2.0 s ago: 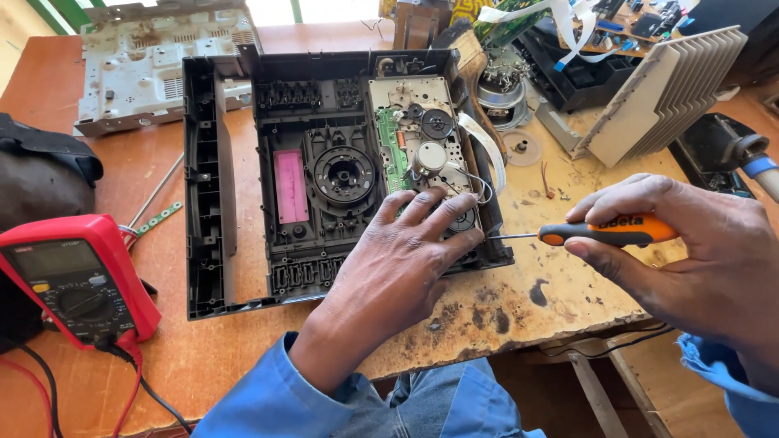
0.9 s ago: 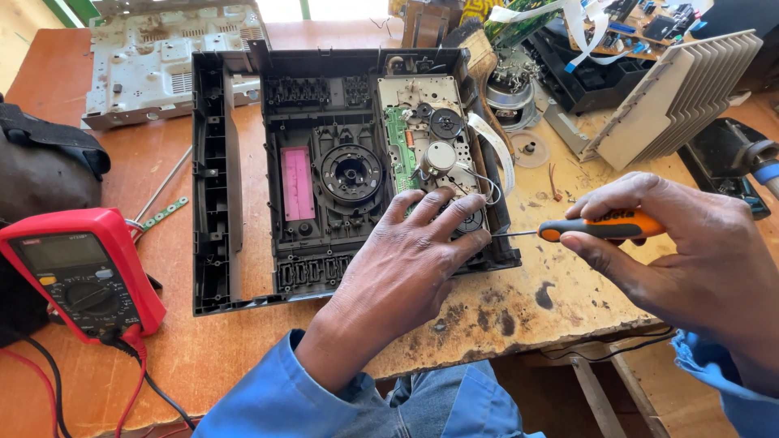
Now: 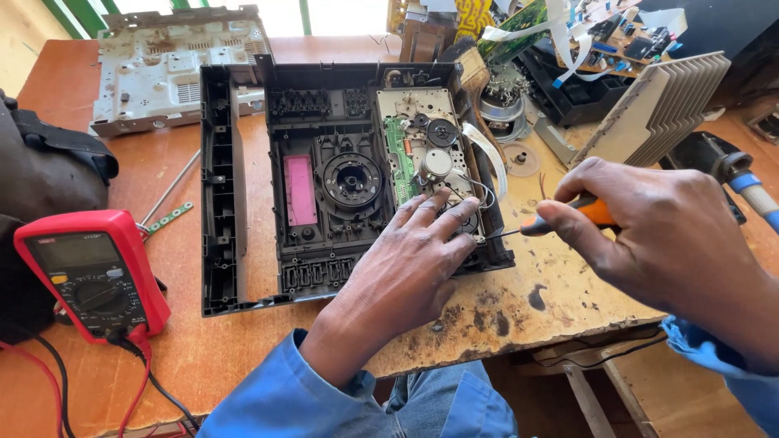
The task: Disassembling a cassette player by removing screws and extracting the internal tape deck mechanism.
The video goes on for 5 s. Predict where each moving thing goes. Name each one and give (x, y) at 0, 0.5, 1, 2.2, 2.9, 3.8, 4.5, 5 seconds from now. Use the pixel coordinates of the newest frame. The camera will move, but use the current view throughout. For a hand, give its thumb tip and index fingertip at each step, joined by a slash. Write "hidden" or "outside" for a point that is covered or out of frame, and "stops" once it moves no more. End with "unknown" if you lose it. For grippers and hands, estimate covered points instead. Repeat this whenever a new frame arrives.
left hand: (444, 283)/(470, 246) (450, 287)/(465, 249) (449, 289)/(464, 250) (447, 290)/(460, 249) (449, 287)/(464, 247) (449, 288)/(465, 247) (456, 295)/(467, 248) (452, 284)/(477, 239)
right hand: (543, 215)/(567, 210) (569, 230)/(565, 184) (541, 212)/(563, 197) (582, 211)/(572, 173) (567, 203)/(575, 170) (548, 207)/(553, 189) (548, 198)/(561, 176) unknown

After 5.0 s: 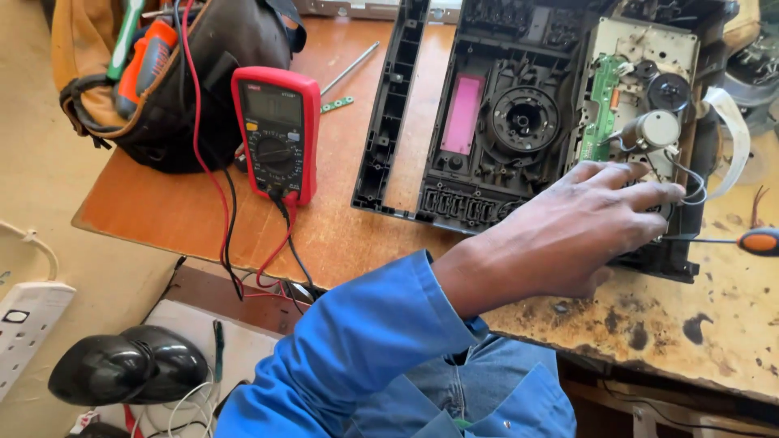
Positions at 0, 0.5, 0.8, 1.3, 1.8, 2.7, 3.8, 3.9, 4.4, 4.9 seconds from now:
orange and black screwdriver: outside outside outside outside outside outside outside outside outside (609, 31)
black cassette player housing with tape deck: (526, 122) (526, 120) (528, 120) (529, 120) (531, 119) (533, 119) (556, 111) (544, 109) (530, 121) (551, 153)
left hand: (599, 270)/(660, 232) (592, 274)/(638, 241) (598, 283)/(637, 245) (603, 280)/(648, 233) (604, 275)/(648, 234) (607, 276)/(649, 234) (657, 96)/(649, 46) (611, 79)/(593, 30) (515, 32)/outside (471, 58)/outside

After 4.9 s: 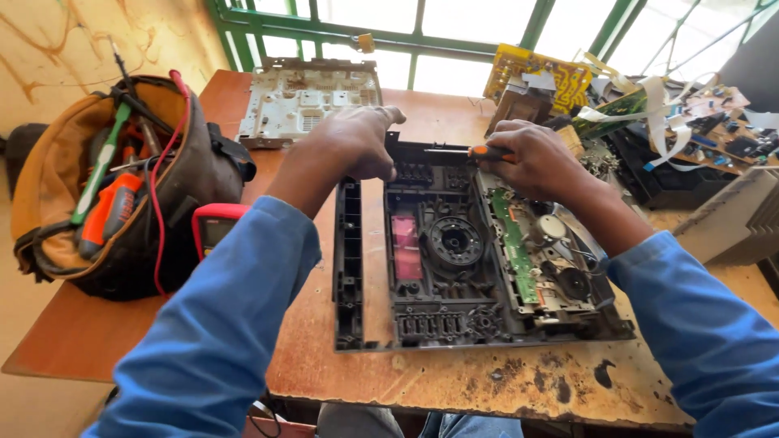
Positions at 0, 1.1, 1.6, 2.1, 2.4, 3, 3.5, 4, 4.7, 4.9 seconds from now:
orange and black screwdriver: (483, 153) (476, 162) (477, 161) (479, 161) (478, 162) (549, 107) (550, 113) (546, 113) (542, 116) (537, 119)
black cassette player housing with tape deck: (463, 241) (467, 253) (463, 252) (462, 251) (465, 252) (477, 252) (488, 251) stops
left hand: (389, 178)/(400, 121) (427, 180)/(433, 168) (425, 184)/(431, 171) (432, 186)/(427, 166) (435, 191)/(431, 168) (475, 200)/(487, 160) (480, 218)/(501, 167) (482, 219)/(503, 165) (482, 226)/(499, 172) (481, 227)/(499, 173)
right hand: (480, 169)/(488, 161) (470, 177)/(481, 173) (470, 177)/(477, 176) (472, 174)/(480, 174) (470, 178)/(498, 176) (546, 109)/(561, 78) (545, 120)/(554, 107) (542, 119)/(550, 104) (522, 114)/(556, 95) (515, 119)/(544, 102)

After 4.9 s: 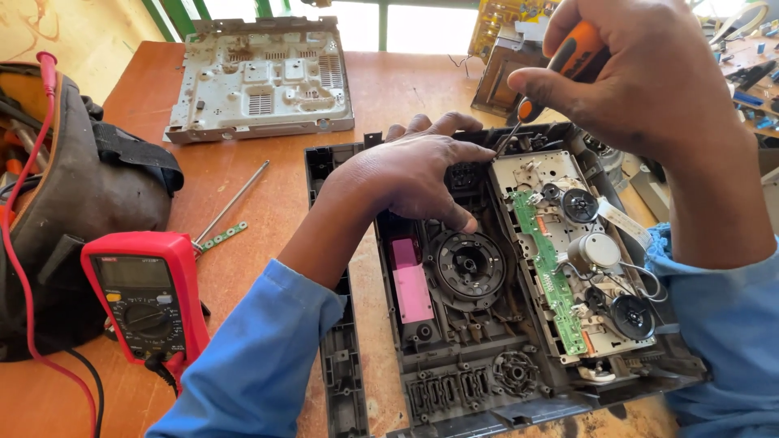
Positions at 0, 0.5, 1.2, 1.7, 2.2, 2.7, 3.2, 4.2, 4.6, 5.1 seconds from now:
orange and black screwdriver: (547, 85) (548, 84) (554, 86) (553, 84) (556, 88) (555, 89) stops
right hand: (516, 85)/(558, 59) (521, 84)/(565, 58) (553, 51)/(562, 48) (565, 60)/(564, 41) (584, 73)/(564, 49) (584, 70)/(562, 45) (565, 52)/(576, 59) (583, 73)/(575, 47) (585, 73)/(572, 51) (579, 58)/(567, 48)

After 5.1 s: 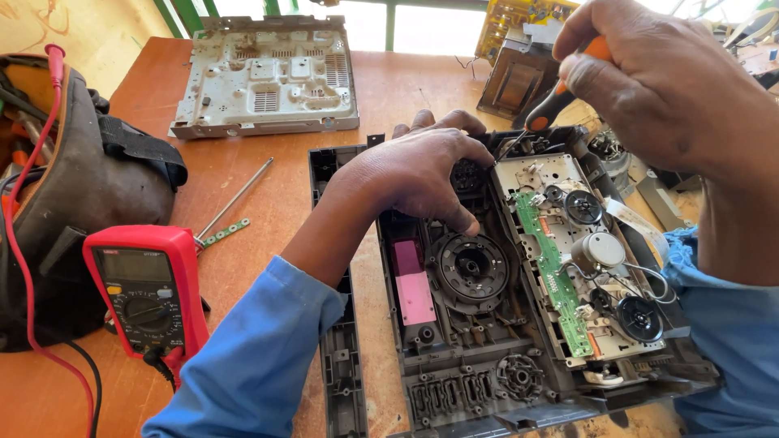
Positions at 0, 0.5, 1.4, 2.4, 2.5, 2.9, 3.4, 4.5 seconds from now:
orange and black screwdriver: (556, 100) (557, 102) (558, 102) (556, 102) (558, 102) (545, 99) (544, 97) (538, 96)
right hand: (577, 64)/(565, 56) (554, 68)/(572, 62) (554, 63)/(577, 61) (556, 69)/(563, 66) (545, 63)/(570, 68) (549, 70)/(553, 56) (574, 68)/(554, 49) (534, 38)/(571, 79)

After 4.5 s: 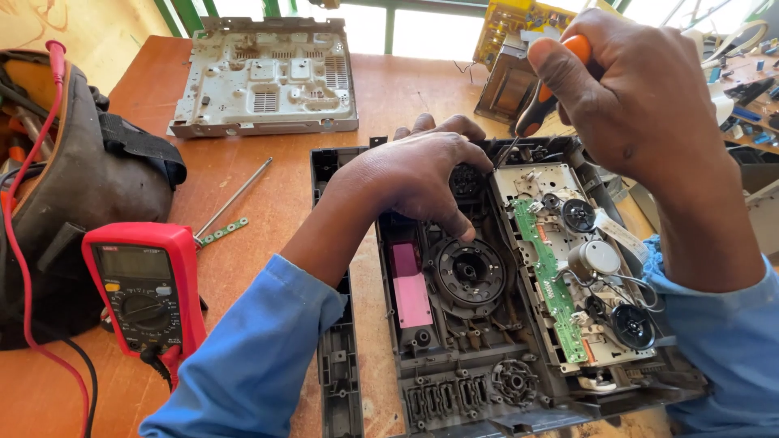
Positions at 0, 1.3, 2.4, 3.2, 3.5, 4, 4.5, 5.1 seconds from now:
orange and black screwdriver: (539, 102) (543, 103) (667, 68) (745, 113) (769, 127) (743, 194) (690, 185) outside
black cassette player housing with tape deck: (478, 274) (482, 275) (536, 307) (499, 279) (459, 254) (435, 243) (451, 249) (451, 249)
left hand: (472, 244)/(491, 174) (479, 235)/(470, 156) (537, 336)/(548, 235) (493, 427)/(468, 403) (415, 378)/(403, 350) (365, 368)/(368, 312) (532, 425)/(522, 344) (653, 289)/(624, 219)
right hand: (537, 45)/(572, 86) (540, 84)/(558, 78) (665, 32)/(690, 56) unknown

